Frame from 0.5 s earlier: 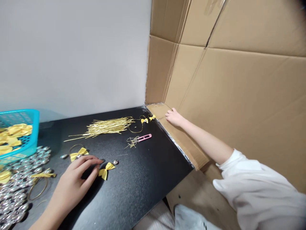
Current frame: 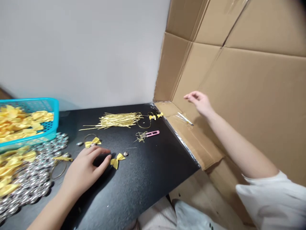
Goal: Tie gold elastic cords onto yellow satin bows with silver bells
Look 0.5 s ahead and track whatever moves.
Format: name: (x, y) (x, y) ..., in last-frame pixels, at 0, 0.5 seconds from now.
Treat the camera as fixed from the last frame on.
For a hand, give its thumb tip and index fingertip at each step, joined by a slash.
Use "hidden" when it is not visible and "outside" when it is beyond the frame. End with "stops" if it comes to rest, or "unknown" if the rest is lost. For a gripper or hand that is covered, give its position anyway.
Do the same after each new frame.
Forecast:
left hand: (111, 157)/(109, 156) (130, 149)/(129, 148)

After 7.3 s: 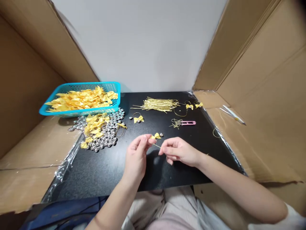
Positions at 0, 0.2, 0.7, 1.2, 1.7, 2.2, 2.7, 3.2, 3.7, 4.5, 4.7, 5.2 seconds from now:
yellow satin bow: (156, 136) (156, 136) (156, 136) (156, 136) (156, 136) (156, 136) (157, 135) (160, 136) (163, 143) (163, 142) (162, 144) (161, 145)
gold elastic cord: (157, 146) (159, 141) (166, 139) (165, 142) (164, 147) (175, 145) (172, 146) (171, 146) (188, 141) (192, 142) stops
left hand: (147, 135)/(148, 137) (121, 124)/(123, 126) (109, 120)/(111, 120) (106, 122)/(108, 123) (163, 126)/(167, 127) (158, 137)/(158, 128) (156, 136)/(155, 141) (160, 135)/(160, 129) (161, 142)/(166, 137) (165, 145)/(167, 136) (164, 145)/(167, 138) (163, 145)/(167, 140)
right hand: (162, 151)/(161, 157) (182, 148)/(182, 153) (202, 150)/(204, 152) (205, 150)/(204, 153) (160, 133)/(156, 134) (173, 124)/(172, 125) (170, 130)/(170, 137) (170, 136)/(174, 144) (166, 143)/(171, 151) stops

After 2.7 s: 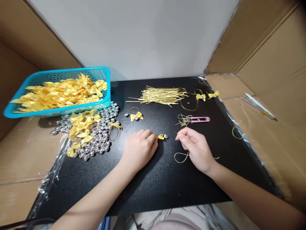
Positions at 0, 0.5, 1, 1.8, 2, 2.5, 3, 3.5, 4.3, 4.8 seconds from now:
yellow satin bow: (160, 137) (164, 141) (169, 152) (169, 150) (167, 150) (165, 152) (165, 152) (165, 152) (164, 150) (162, 153)
gold elastic cord: (182, 157) (180, 156) (205, 153) (210, 155) (210, 154) (208, 155) (208, 155) (208, 155) (207, 155) (203, 155)
left hand: (158, 139)/(158, 145) (164, 141)/(164, 130) (165, 150)/(173, 146) (171, 153)/(174, 142) (170, 153)/(174, 144) (169, 153)/(174, 146) stops
right hand: (179, 134)/(178, 143) (178, 141)/(183, 153) (173, 154)/(181, 165) (176, 149)/(181, 161) (177, 149)/(180, 161) (175, 150)/(179, 161) (175, 150)/(179, 161) (174, 150)/(175, 161) (170, 154)/(170, 162) (169, 155)/(171, 165)

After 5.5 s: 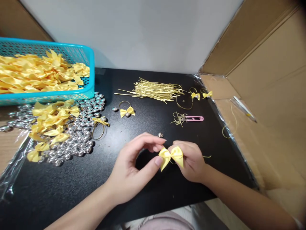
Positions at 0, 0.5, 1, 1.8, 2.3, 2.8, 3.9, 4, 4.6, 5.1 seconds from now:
yellow satin bow: (171, 157) (167, 152) (168, 155) (168, 156) (169, 159) (170, 163) stops
gold elastic cord: (174, 162) (175, 165) (176, 170) (176, 169) (177, 170) (177, 165) stops
left hand: (159, 157)/(164, 145) (168, 156)/(162, 158) (172, 158)/(169, 146) (166, 157)/(167, 152) (169, 161)/(172, 156) (169, 164)/(175, 161) stops
right hand: (172, 153)/(175, 163) (166, 152)/(168, 159) (167, 150)/(167, 154) (171, 146)/(172, 151) (173, 147)/(175, 152) (173, 152)/(172, 159) (175, 152)/(174, 158) stops

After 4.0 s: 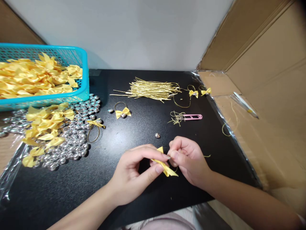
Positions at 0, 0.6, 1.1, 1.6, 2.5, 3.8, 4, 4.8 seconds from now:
gold elastic cord: (174, 168) (174, 168) (174, 168) (174, 169) (173, 171) (171, 177) stops
left hand: (164, 166)/(170, 163) (164, 167)/(169, 163) (165, 167)/(169, 162) (165, 167)/(170, 163) (165, 166)/(166, 162) (164, 167)/(165, 167) (166, 168)/(166, 165) (160, 160)/(163, 149)
right hand: (170, 153)/(170, 159) (171, 154)/(172, 159) (170, 153)/(172, 160) (170, 154)/(172, 161) (169, 155)/(172, 160) (166, 155)/(168, 160) (166, 157)/(167, 160) (164, 155)/(163, 158)

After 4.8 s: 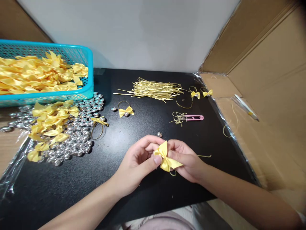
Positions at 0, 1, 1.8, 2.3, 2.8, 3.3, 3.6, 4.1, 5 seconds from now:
yellow satin bow: (166, 158) (164, 157) (167, 154) (166, 157) (165, 165) (165, 170) (163, 163) stops
gold elastic cord: (174, 173) (172, 176) (172, 170) (173, 168) (175, 165) stops
left hand: (163, 157)/(166, 147) (163, 151)/(165, 156) (168, 154)/(165, 152) (167, 158)/(164, 157) (162, 161)/(159, 161) (164, 165)/(157, 156) (160, 160)/(153, 160) (162, 161)/(157, 161) (163, 160)/(158, 160)

